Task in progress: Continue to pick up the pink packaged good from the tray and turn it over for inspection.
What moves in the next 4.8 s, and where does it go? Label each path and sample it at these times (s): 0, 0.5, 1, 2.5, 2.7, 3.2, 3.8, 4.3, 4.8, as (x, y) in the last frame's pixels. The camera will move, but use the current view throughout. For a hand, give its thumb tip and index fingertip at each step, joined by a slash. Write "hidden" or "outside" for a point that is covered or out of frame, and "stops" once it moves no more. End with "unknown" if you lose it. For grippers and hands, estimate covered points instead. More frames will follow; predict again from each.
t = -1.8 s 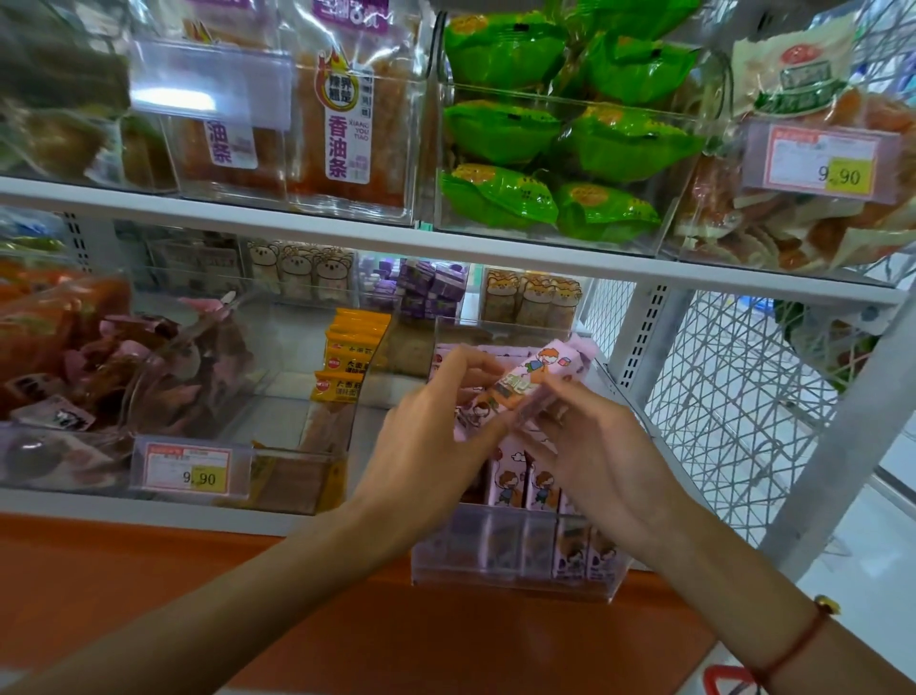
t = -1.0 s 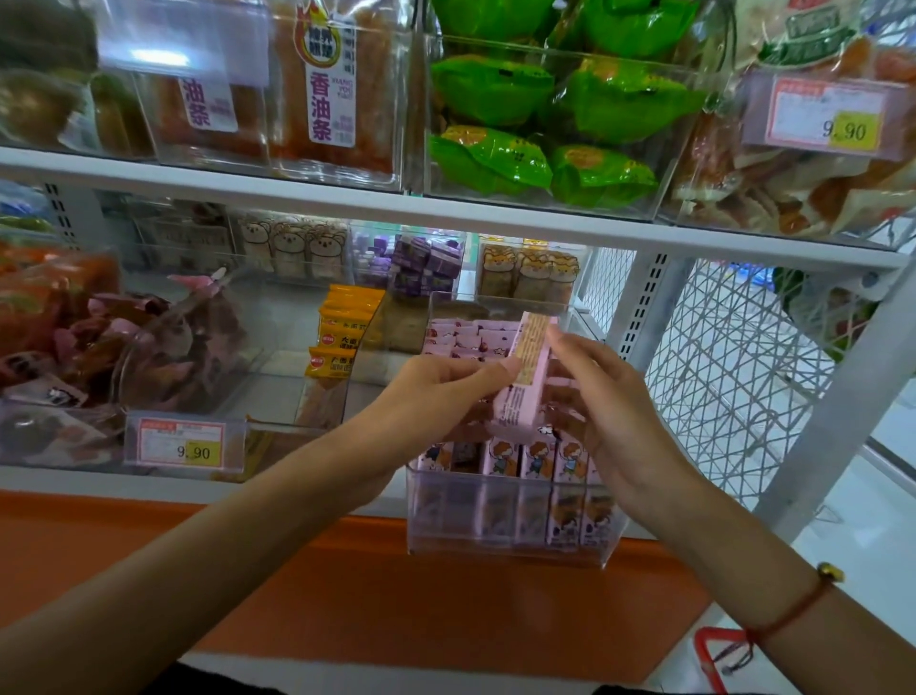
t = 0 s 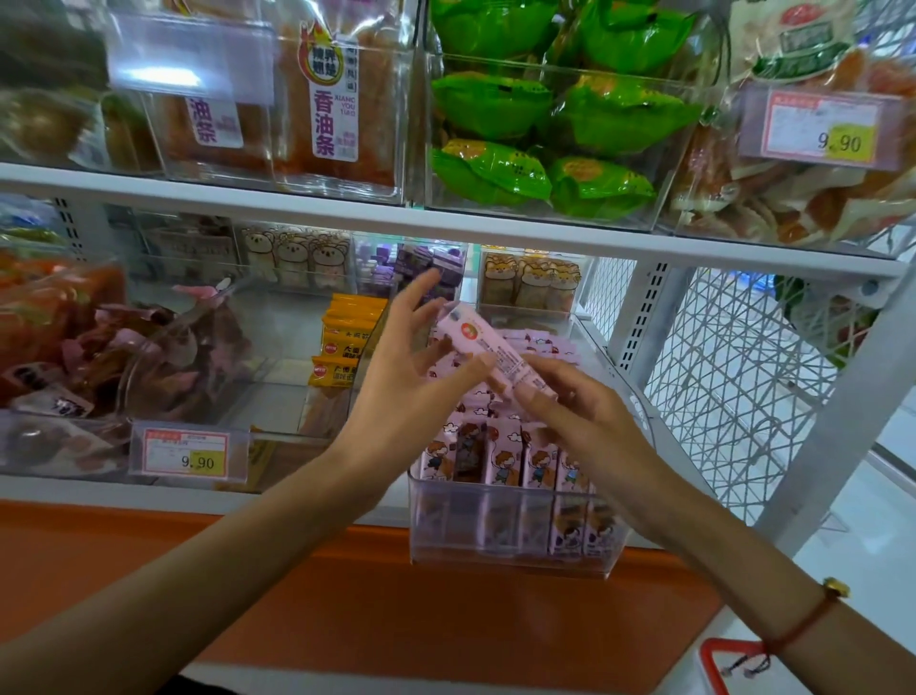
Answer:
pink cartoon snack packet: (495, 355) (509, 348) (468, 318) hidden hidden hidden hidden hidden hidden
pink cartoon snack packet: hidden hidden hidden (491, 341) (454, 303) (503, 363) (530, 370) (528, 373) (516, 366)
left hand: (492, 354)/(448, 266) (489, 347)/(459, 302) (458, 313)/(444, 281) (484, 293)/(478, 293) (427, 262)/(428, 261) (463, 323)/(469, 298) (509, 400)/(514, 359) (523, 375)/(540, 359) (506, 392)/(512, 333)
right hand: (520, 390)/(505, 354) (572, 346)/(550, 334) (505, 369)/(493, 356) (510, 420)/(502, 390) (511, 422)/(502, 390) (496, 369)/(493, 353) (543, 366)/(527, 367) (542, 356)/(541, 342) (526, 380)/(537, 326)

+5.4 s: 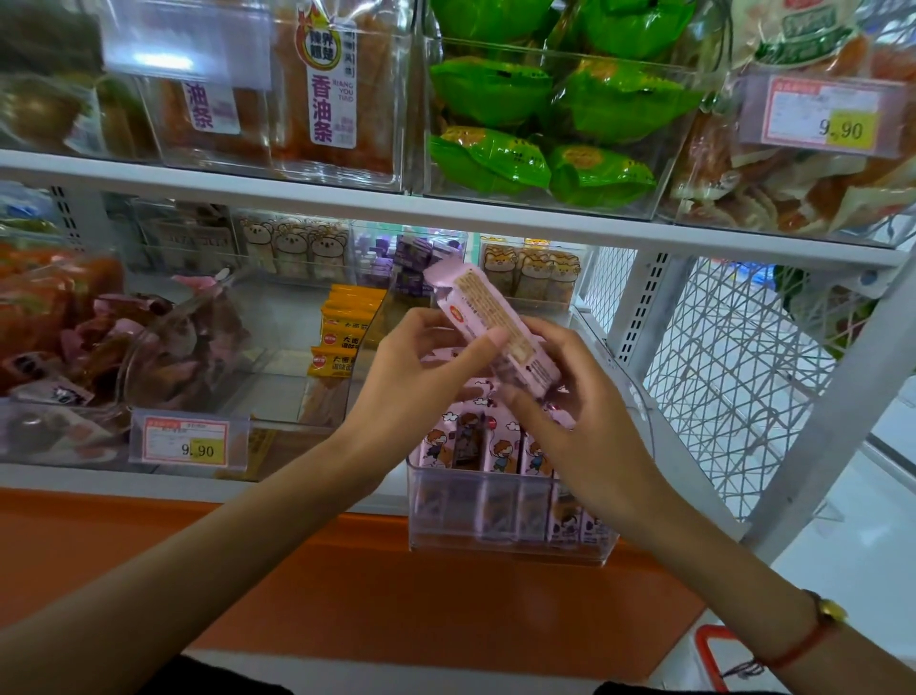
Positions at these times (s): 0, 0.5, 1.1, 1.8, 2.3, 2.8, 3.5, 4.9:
pink cartoon snack packet: (492, 325) (519, 332) (466, 317) hidden hidden hidden hidden hidden
pink cartoon snack packet: hidden hidden hidden hidden hidden (487, 328) (512, 384) (528, 389)
left hand: (497, 337)/(477, 310) (492, 341)/(455, 318) (460, 316)/(446, 279) (518, 355)/(509, 323) (513, 381)/(505, 370) (470, 264)/(467, 268) (490, 365)/(488, 329) (519, 379)/(540, 386)
right hand: (493, 385)/(506, 313) (562, 350)/(548, 326) (504, 394)/(503, 345) (504, 399)/(499, 365) (516, 413)/(505, 383) (518, 412)/(507, 384) (501, 369)/(494, 362) (548, 350)/(535, 349)

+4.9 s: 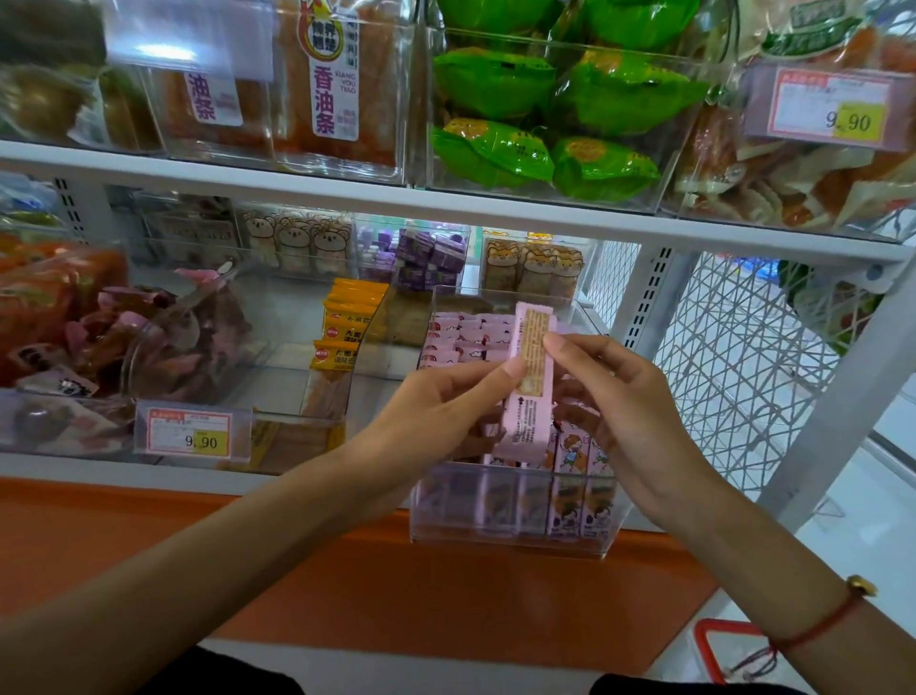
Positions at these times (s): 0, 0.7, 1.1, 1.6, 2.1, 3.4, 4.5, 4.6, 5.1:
pink cartoon snack packet: (530, 383) (518, 372) (489, 331) (491, 335) (481, 315) hidden hidden hidden hidden
left hand: (521, 373)/(542, 380) (507, 401)/(521, 348) (496, 355)/(486, 331) (469, 332)/(451, 305) (474, 316)/(462, 270) (515, 378)/(509, 377) (536, 415)/(516, 348) (545, 414)/(517, 349) (537, 395)/(524, 329)
right hand: (550, 344)/(537, 343) (526, 399)/(540, 345) (495, 398)/(511, 329) (537, 371)/(520, 344) (515, 395)/(511, 357) (517, 437)/(502, 400) (513, 365)/(509, 352) (515, 364)/(506, 349) (522, 368)/(550, 326)

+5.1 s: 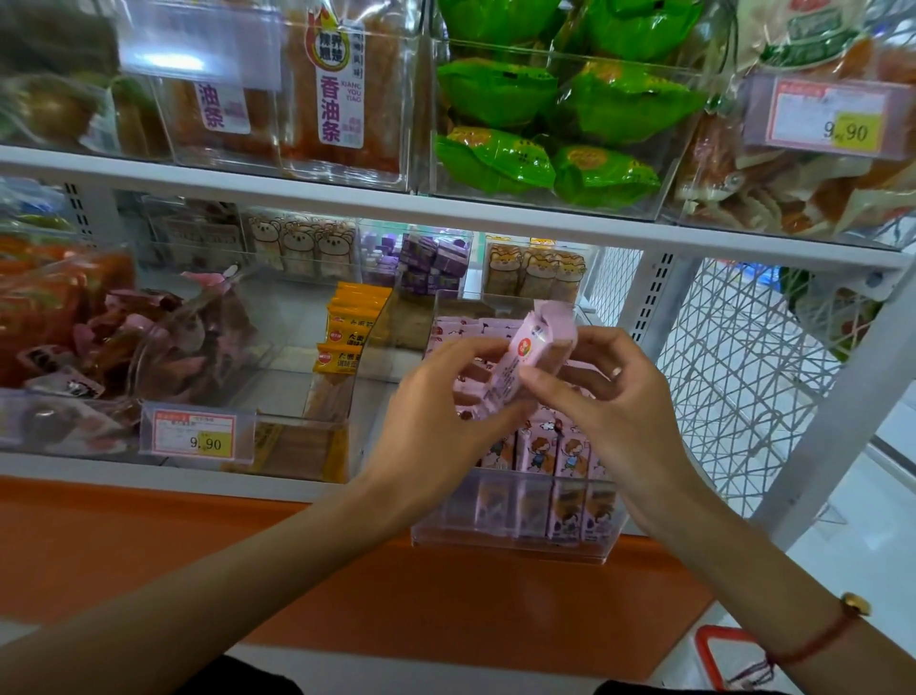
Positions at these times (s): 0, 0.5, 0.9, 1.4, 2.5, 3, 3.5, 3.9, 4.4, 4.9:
pink cartoon snack packet: (527, 361) (511, 357) (501, 368) (511, 367) (473, 336) (471, 346) (505, 373) hidden hidden hidden
pink cartoon snack packet: (495, 480) (495, 480) (495, 480) (495, 480) (495, 480) (495, 480) (495, 480) (495, 480) (495, 480) (509, 458)
left hand: (537, 399)/(525, 334) (515, 366)/(521, 343) (495, 345)/(501, 370) (487, 357)/(525, 353) (472, 324)/(455, 296) (482, 335)/(464, 295) (523, 352)/(506, 317) (521, 408)/(515, 384) (514, 432)/(519, 400) (524, 436)/(537, 398)
right hand: (523, 372)/(551, 331) (536, 371)/(536, 312) (543, 370)/(510, 331) (516, 388)/(531, 324) (515, 376)/(508, 350) (503, 423)/(490, 405) (519, 453)/(499, 423) (519, 444)/(496, 416) (554, 430)/(517, 397) (543, 429)/(521, 403)

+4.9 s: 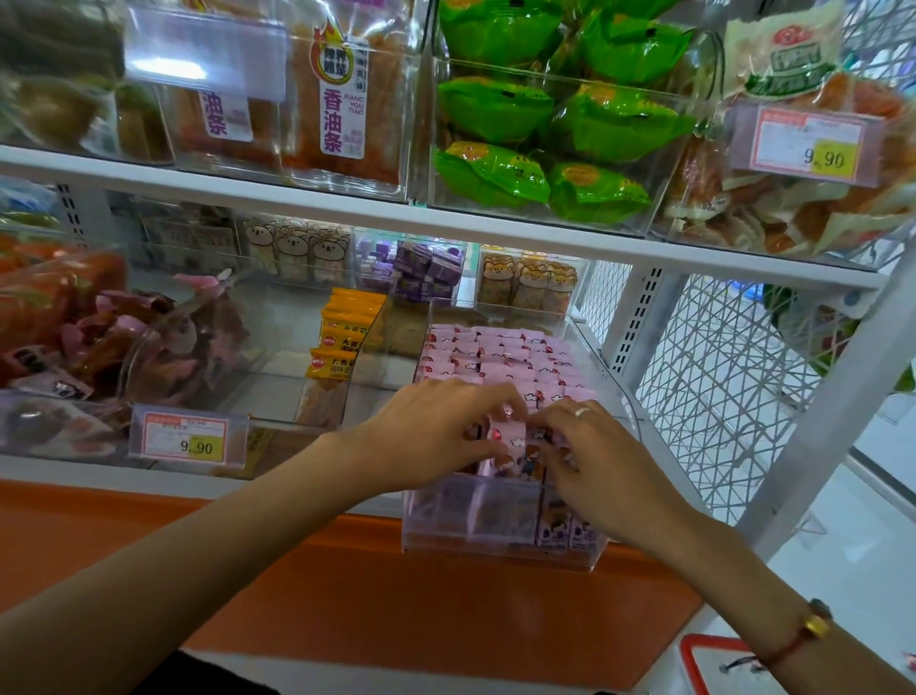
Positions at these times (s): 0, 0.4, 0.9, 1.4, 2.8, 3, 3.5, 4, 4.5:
pink cartoon snack packet: (501, 466) (510, 379) (529, 369) (520, 386) (523, 384) (540, 366) (549, 383) (490, 408) (491, 473)
left hand: (516, 444)/(528, 407) (494, 329)/(498, 290) (534, 413)/(519, 359) (525, 419)/(521, 352) (536, 406)/(534, 340) (534, 375)/(495, 296) (556, 423)/(540, 355) (515, 382)/(508, 342) (516, 448)/(516, 418)
right hand: (534, 437)/(512, 412) (511, 394)/(509, 359) (525, 395)/(521, 377) (545, 378)/(544, 362) (552, 360)/(535, 364) (581, 357)/(540, 359) (550, 374)/(544, 341) (523, 439)/(512, 400) (541, 428)/(532, 391)

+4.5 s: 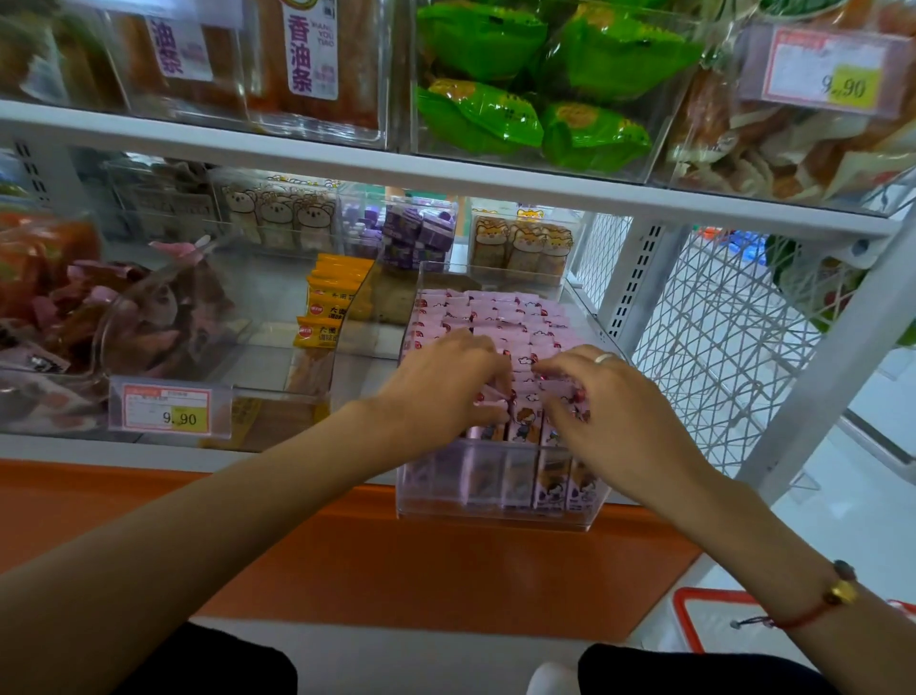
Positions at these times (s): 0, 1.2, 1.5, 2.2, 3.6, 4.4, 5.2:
pink cartoon snack packet: hidden hidden hidden (538, 291) (515, 344) (499, 320) (493, 341)
left hand: (511, 411)/(510, 382) (420, 341)/(419, 313) (420, 346)/(414, 314) (430, 312)/(408, 267) (515, 348)/(523, 352) (490, 362)/(489, 306) (488, 365)/(488, 316)
right hand: (536, 390)/(526, 352) (510, 291)/(508, 297) (498, 293)/(505, 290) (584, 266)/(590, 262) (527, 312)/(509, 325) (515, 322)/(520, 285) (523, 375)/(521, 319)

